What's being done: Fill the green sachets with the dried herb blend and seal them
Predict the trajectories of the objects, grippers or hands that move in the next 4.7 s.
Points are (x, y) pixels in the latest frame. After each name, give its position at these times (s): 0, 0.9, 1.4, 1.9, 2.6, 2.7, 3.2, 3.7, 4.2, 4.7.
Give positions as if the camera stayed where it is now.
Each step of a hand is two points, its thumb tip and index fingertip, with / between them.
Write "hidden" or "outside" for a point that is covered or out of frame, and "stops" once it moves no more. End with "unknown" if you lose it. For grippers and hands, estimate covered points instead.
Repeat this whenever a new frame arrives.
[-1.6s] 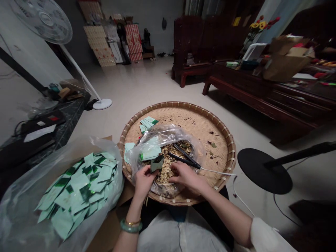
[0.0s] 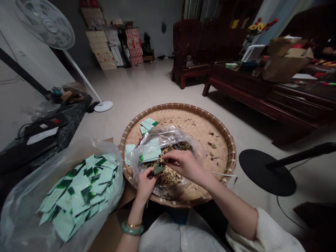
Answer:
green sachet: (159, 170) (160, 174) (166, 171) (166, 171) (160, 172) (158, 174) (157, 177) (165, 173) (166, 172) (164, 168)
left hand: (160, 173)/(159, 171) (158, 176)/(160, 173) (163, 180)/(163, 172) (169, 181)/(169, 173) (163, 177)/(163, 170) (162, 177)/(161, 171) (164, 176)/(162, 173) (164, 172)/(168, 172) (164, 168)/(165, 170) (172, 172)/(169, 168)
right hand: (168, 163)/(162, 161) (170, 179)/(165, 177) (169, 169)/(173, 174) (175, 173)/(172, 176) (179, 164)/(175, 166) (179, 163)/(175, 165) (171, 186)/(164, 179) (167, 168)/(175, 172) (168, 169)/(172, 172) (166, 164)/(167, 157)

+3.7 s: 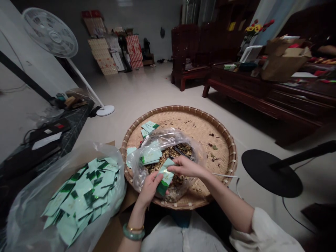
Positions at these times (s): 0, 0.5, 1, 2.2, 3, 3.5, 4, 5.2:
left hand: (165, 174)/(168, 174) (165, 170)/(166, 172) (172, 174)/(169, 170) (169, 178)/(171, 169) (164, 178)/(166, 167) (162, 177)/(163, 167) (166, 170)/(169, 173) (171, 172)/(170, 169)
right hand: (167, 170)/(176, 174) (168, 171)/(172, 173) (166, 166)/(167, 159) (173, 179)/(173, 180) (172, 171)/(169, 173) (176, 169)/(169, 164) (170, 169)/(174, 175) (183, 160)/(178, 152)

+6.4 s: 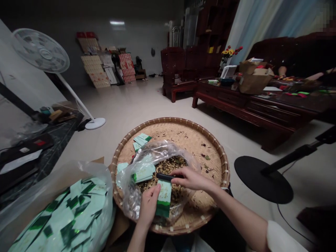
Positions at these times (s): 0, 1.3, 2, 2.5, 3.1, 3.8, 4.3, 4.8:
green sachet: (164, 197) (160, 195) (167, 209) hidden hidden hidden hidden hidden
green sachet: hidden (143, 173) (143, 173) (143, 173) (146, 169) (169, 204) (165, 190) (162, 195)
black handheld heat sealer: (169, 178) (176, 167) (184, 172) stops
left hand: (161, 185)/(164, 196) (158, 185)/(159, 198) (163, 194)/(161, 209) (147, 180)/(149, 173) (145, 175)/(148, 173) (161, 188)/(162, 186) (162, 193)/(163, 187) (160, 197)/(161, 194)
right hand: (171, 182)/(170, 183) (174, 169)/(173, 165) (163, 179)/(168, 183) (166, 187)/(166, 191) (169, 187)/(165, 184) (172, 187)/(166, 176) (176, 185)/(171, 186) (175, 191)/(172, 193)

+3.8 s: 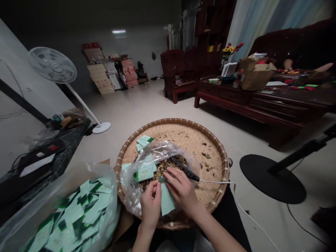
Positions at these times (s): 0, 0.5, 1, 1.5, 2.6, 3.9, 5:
green sachet: (166, 198) (163, 186) (161, 191) (164, 194) (147, 184) (145, 186) hidden
left hand: (160, 184)/(162, 183) (161, 190)/(163, 184) (160, 193)/(161, 191) (154, 188)/(161, 187) (153, 190)/(144, 180) (151, 190)/(143, 180) unknown
right hand: (170, 183)/(163, 173) (173, 181)/(169, 182) (173, 187)/(170, 189) (166, 188)/(160, 198) (175, 183)/(168, 173) (169, 197)/(158, 179) (169, 184)/(163, 178)

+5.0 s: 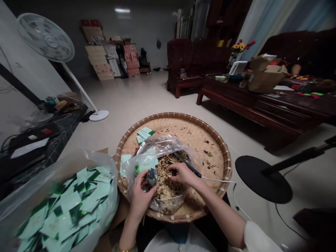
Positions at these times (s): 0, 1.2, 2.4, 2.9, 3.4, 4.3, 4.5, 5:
green sachet: hidden (162, 176) (155, 177) (153, 177) (154, 177) (161, 175) stops
right hand: (171, 179)/(166, 172) (171, 174)/(161, 172) (174, 184)/(169, 184) (173, 190)/(165, 185) (168, 188)/(163, 186) (170, 171)/(165, 167) (167, 175)/(157, 171) (163, 177)/(157, 170)

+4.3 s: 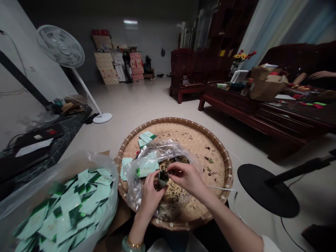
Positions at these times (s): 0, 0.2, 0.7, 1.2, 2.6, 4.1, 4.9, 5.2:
green sachet: (162, 179) (161, 179) (161, 180) (160, 180) (166, 180) (170, 189) (170, 186) (168, 188)
left hand: (165, 184)/(161, 172) (164, 184)/(161, 172) (162, 185)/(160, 172) (161, 185)/(160, 173) (169, 185)/(167, 175) (163, 183)/(161, 188) (170, 197)/(166, 183) (169, 197)/(169, 189)
right hand: (170, 175)/(166, 171) (167, 180)/(158, 175) (163, 181)/(158, 174) (165, 183)/(163, 175) (169, 172)/(173, 175) (174, 172)/(177, 176) (171, 179)/(174, 181) (167, 188)/(167, 185)

